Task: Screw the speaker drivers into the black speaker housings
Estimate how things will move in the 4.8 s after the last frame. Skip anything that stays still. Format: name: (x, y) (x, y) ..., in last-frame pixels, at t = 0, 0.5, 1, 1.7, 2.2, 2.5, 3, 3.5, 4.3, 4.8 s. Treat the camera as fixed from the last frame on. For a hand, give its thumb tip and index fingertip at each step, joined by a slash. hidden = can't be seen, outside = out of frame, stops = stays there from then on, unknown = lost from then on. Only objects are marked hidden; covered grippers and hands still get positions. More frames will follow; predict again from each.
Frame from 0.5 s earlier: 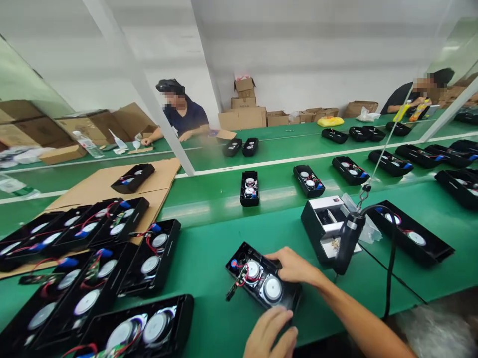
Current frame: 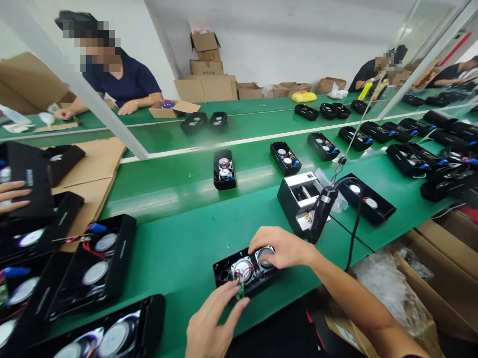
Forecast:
black electric screwdriver: (321, 215) (321, 215) (321, 215) (321, 215) (321, 215) (321, 215) (371, 217) (335, 201) (324, 241) (310, 267)
black speaker housing with two drivers: (249, 271) (249, 265) (253, 266) (252, 255) (256, 256) (259, 265) (261, 260) (263, 257) (260, 259) (259, 257)
left hand: (241, 298)/(241, 290) (251, 299)/(242, 284) (246, 296)/(250, 285) (248, 276)/(240, 274) (249, 279)/(244, 276) (249, 295)/(247, 291) (246, 284)/(248, 287) (249, 278)/(250, 281) (250, 280)/(251, 282) (252, 281)/(253, 283)
right hand: (258, 263)/(244, 260) (263, 280)/(260, 285) (267, 292)/(264, 293) (250, 272)/(240, 262) (251, 277)/(243, 268) (321, 221)/(336, 208) (336, 213)/(348, 208) (312, 209)/(319, 199) (283, 249)/(291, 236) (268, 266)/(276, 256)

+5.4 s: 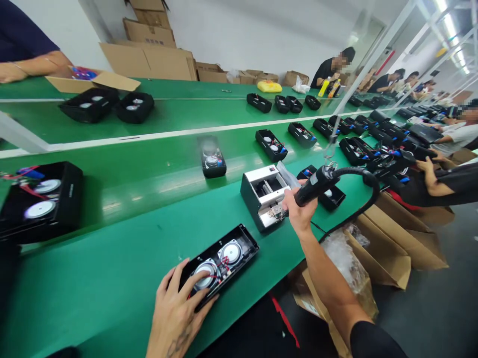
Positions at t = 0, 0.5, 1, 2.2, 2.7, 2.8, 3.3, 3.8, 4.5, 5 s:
black electric screwdriver: (311, 188) (280, 221) (227, 276) (295, 221) (283, 209) stops
black speaker housing with two drivers: (220, 265) (216, 270) (211, 267) (175, 224) (120, 151) (137, 167) stops
black speaker housing with two drivers: (43, 202) (43, 202) (43, 202) (43, 202) (43, 202) (73, 197) (119, 225) (198, 286) (218, 276) (222, 276)
left hand: (209, 286)/(209, 292) (216, 289)/(215, 290) (212, 289)/(219, 281) (192, 235)/(186, 243) (148, 175)/(132, 168) (121, 192)/(99, 184) (147, 235)/(138, 229) (208, 330)/(212, 314) (208, 305)/(204, 298) (205, 308)/(209, 300)

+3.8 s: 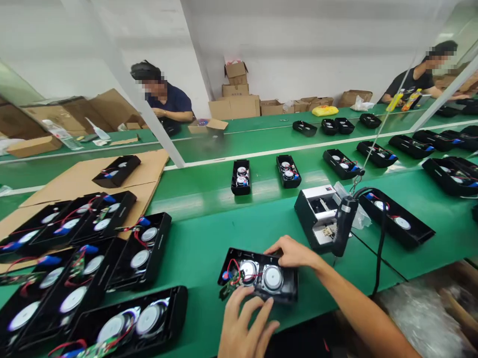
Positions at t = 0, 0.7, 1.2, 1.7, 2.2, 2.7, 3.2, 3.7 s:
black electric screwdriver: (344, 227) (344, 227) (344, 227) (344, 227) (344, 227) (344, 227) (359, 236) (360, 208)
black speaker housing with two drivers: (259, 275) (274, 271) (275, 273) (276, 265) (276, 261) (276, 271) (277, 272) (278, 262)
left hand: (268, 314)/(271, 301) (267, 295)/(264, 286) (262, 298)/(266, 292) (266, 290)/(268, 285) (266, 280)/(259, 279) (264, 293)/(266, 289) (262, 293)/(263, 294) (264, 279)/(264, 284)
right hand: (283, 265)/(261, 258) (278, 289)/(273, 296) (286, 292)/(279, 302) (275, 288)/(267, 283) (271, 279)/(263, 267) (289, 265)/(284, 249) (336, 237)/(342, 231) (331, 215)/(341, 207)

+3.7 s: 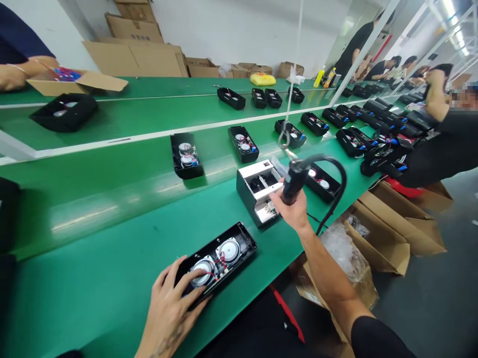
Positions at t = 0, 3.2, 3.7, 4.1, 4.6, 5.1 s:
black electric screwdriver: (293, 184) hidden (220, 272) (261, 253) (317, 227) (273, 208)
left hand: (205, 286)/(206, 291) (213, 283)/(217, 281) (210, 284)/(219, 271) (217, 283)/(216, 281) (218, 286)/(213, 290) (217, 285)/(213, 287)

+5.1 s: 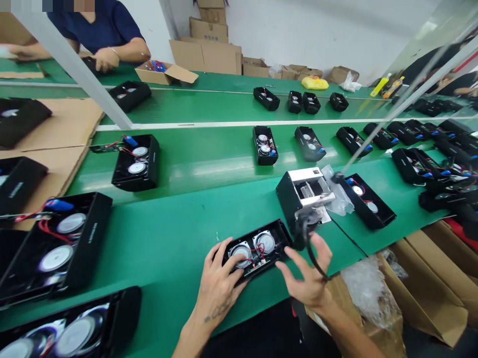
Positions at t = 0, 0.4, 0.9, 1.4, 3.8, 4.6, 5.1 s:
black electric screwdriver: (302, 229) (302, 229) (302, 229) (333, 225) (347, 258) (336, 211) (336, 211)
black speaker housing with two drivers: (255, 251) (256, 250) (255, 244) (257, 241) (251, 254) (250, 248) (244, 133)
left hand: (248, 272)/(244, 273) (246, 273)/(246, 271) (244, 266)/(239, 266) (239, 253)/(230, 253) (245, 279)/(244, 273) (209, 284)/(219, 283) (244, 159)/(238, 152)
right hand: (283, 258)/(287, 249) (255, 269)/(241, 275) (315, 228)/(329, 220) (324, 223)/(328, 216) (299, 259)/(305, 248) (326, 238)/(339, 229) (312, 250)/(315, 242)

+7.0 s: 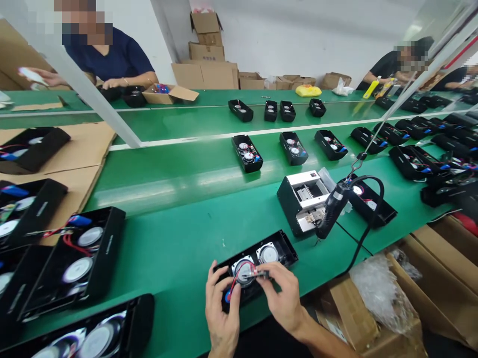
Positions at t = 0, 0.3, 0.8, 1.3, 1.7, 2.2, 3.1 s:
black electric screwdriver: (334, 209) (334, 209) (334, 209) (334, 209) (334, 209) (334, 209) (382, 203)
black speaker housing with two drivers: (255, 266) (256, 265) (259, 265) (259, 255) (256, 249) (255, 261) (255, 258)
left hand: (233, 284)/(234, 281) (229, 289)/(241, 285) (245, 290)/(252, 280) (248, 283)/(252, 275) (251, 273)/(238, 276) (246, 283)/(246, 284) (246, 277)/(245, 281)
right hand: (261, 274)/(255, 278) (263, 271)/(253, 278) (266, 283)/(261, 290) (260, 277)/(254, 277) (253, 271)/(238, 262) (295, 243)/(300, 229) (349, 197)/(358, 195)

